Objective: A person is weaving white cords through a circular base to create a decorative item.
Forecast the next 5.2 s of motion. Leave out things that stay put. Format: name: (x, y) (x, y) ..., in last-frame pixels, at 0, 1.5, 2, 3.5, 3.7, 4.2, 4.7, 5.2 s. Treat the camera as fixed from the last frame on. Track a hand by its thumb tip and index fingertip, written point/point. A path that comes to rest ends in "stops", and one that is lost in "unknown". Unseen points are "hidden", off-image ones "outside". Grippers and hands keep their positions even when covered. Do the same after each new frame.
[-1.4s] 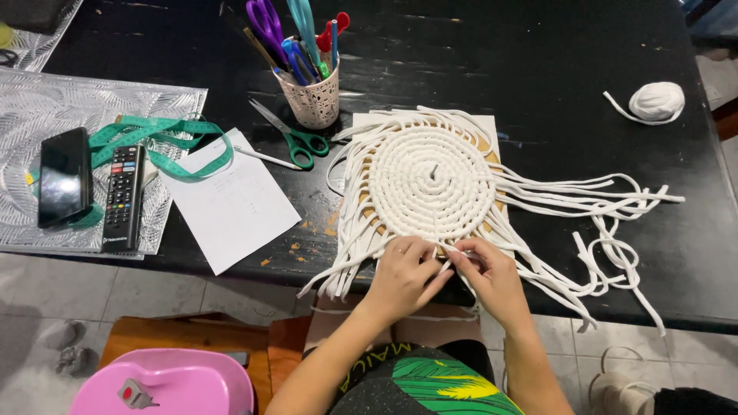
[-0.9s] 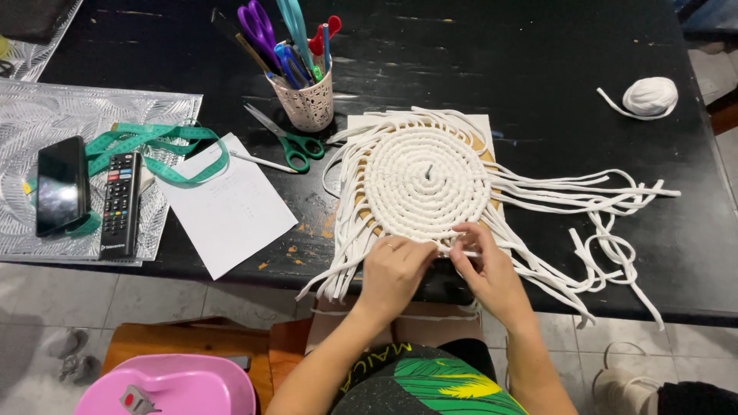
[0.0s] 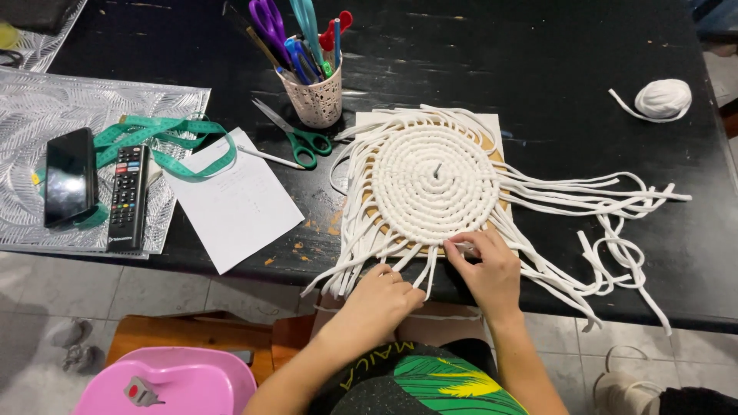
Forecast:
left hand: (394, 311)/(413, 307) (456, 273)/(441, 256) (432, 249)/(432, 249) (437, 241)/(436, 239) (445, 244)/(443, 236) (458, 283)/(452, 270) (460, 266)/(468, 243) (481, 296)/(489, 306)
right hand: (447, 243)/(454, 243) (450, 251)/(452, 251) (455, 244)/(458, 237) (448, 244)/(453, 245) (457, 245)/(462, 239) (457, 262)/(472, 249) (469, 253)/(468, 258) (479, 265)/(484, 242)

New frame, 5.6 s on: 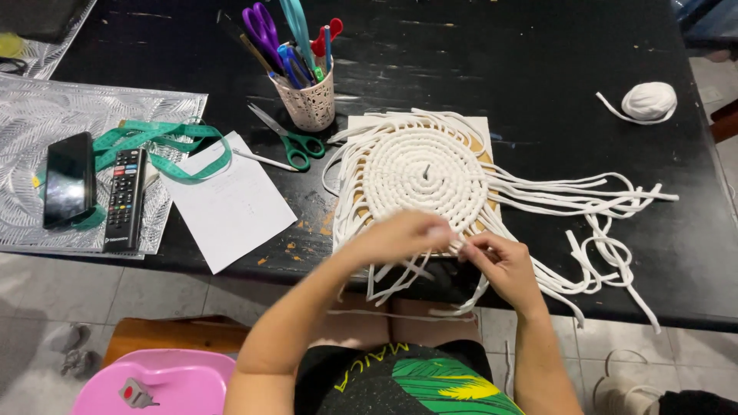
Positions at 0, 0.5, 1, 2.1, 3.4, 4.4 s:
left hand: (447, 245)/(453, 239) (453, 246)/(445, 242) (451, 269)/(445, 253) (437, 244)/(437, 246) (417, 299)/(422, 294) (452, 241)/(453, 234)

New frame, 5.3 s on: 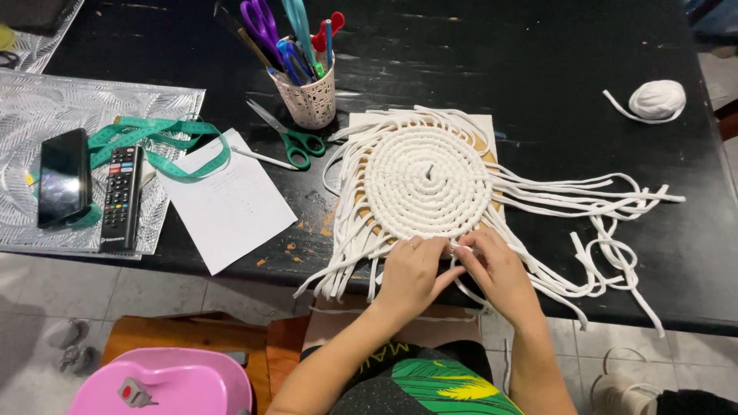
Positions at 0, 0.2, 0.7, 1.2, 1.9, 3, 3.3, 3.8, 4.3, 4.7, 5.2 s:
left hand: (462, 268)/(447, 250) (447, 250)/(445, 246) (443, 262)/(435, 264) (452, 259)/(438, 249) (472, 277)/(480, 253) (451, 240)/(445, 238) (457, 259)/(453, 250) (469, 267)/(454, 246) (446, 243)/(448, 244) (444, 247)/(444, 248) (446, 301)/(429, 304)
right hand: (455, 250)/(458, 248) (466, 246)/(463, 233) (455, 242)/(460, 236) (454, 239)/(462, 239) (467, 261)/(472, 250) (459, 253)/(461, 246) (460, 254)/(459, 253) (462, 251)/(460, 247) (465, 255)/(467, 242) (463, 242)/(468, 237) (462, 240)/(466, 238)

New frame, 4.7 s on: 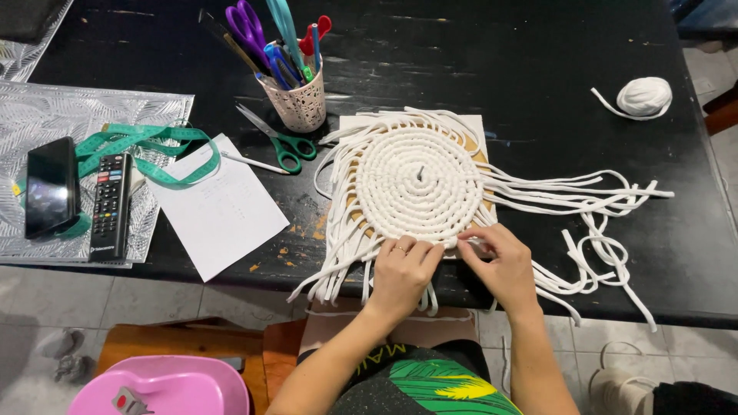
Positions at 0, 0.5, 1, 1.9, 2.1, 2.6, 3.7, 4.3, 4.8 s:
left hand: (437, 248)/(438, 249) (440, 302)/(424, 305) (457, 239)/(464, 225) (454, 247)/(448, 244) (457, 250)/(449, 247) (463, 283)/(441, 266) (440, 249)/(434, 257) (447, 262)/(438, 268) (446, 245)/(438, 238)
right hand: (456, 243)/(461, 238) (455, 240)/(459, 238) (454, 247)/(481, 227) (461, 250)/(466, 236) (459, 249)/(466, 239) (457, 253)/(461, 241) (464, 249)/(465, 241) (457, 239)/(464, 233) (457, 241)/(467, 239)

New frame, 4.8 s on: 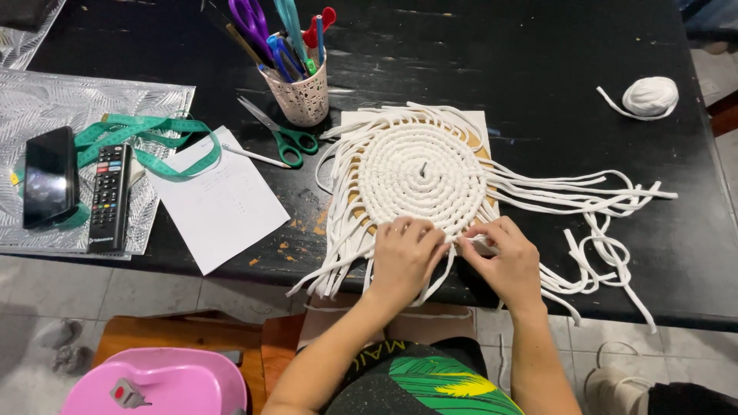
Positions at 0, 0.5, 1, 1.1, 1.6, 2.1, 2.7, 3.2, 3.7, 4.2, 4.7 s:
left hand: (447, 243)/(439, 236) (445, 244)/(443, 237) (448, 243)/(445, 236) (447, 240)/(443, 239) (453, 245)/(449, 236) (456, 245)/(445, 229) (486, 263)/(492, 243) (433, 187)/(440, 167) (464, 257)/(463, 233) (458, 242)/(456, 238) (482, 312)/(456, 307)
right hand: (458, 239)/(468, 238) (456, 242)/(461, 238) (453, 245)/(461, 246) (453, 247)/(463, 248) (470, 242)/(467, 237) (468, 243)/(475, 235) (487, 243)/(489, 232) (480, 237)/(477, 237) (479, 237)/(483, 234) (473, 248)/(475, 243) (477, 243)/(475, 244)

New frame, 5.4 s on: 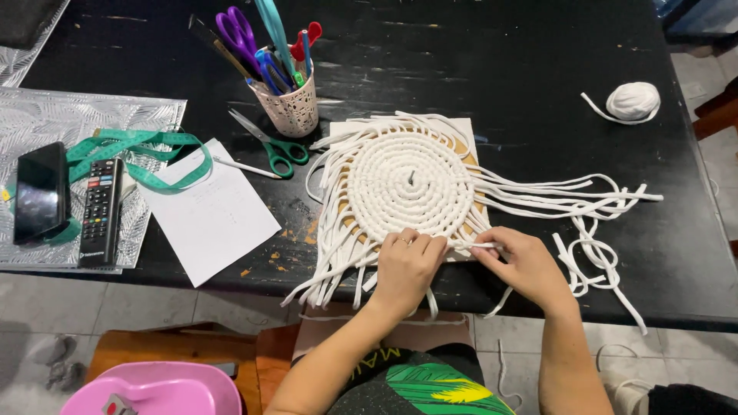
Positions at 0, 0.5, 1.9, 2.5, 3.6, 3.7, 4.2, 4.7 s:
left hand: (445, 244)/(442, 243) (442, 245)/(443, 249) (457, 239)/(455, 236) (455, 247)/(451, 245) (456, 247)/(455, 239) (450, 244)/(448, 241) (452, 260)/(440, 264) (462, 273)/(455, 253)
right hand: (474, 252)/(475, 244) (463, 240)/(461, 232) (464, 245)/(464, 237) (463, 250)/(466, 239) (461, 245)/(463, 225) (469, 246)/(467, 227) (458, 237)/(461, 228) (459, 233)/(463, 226)

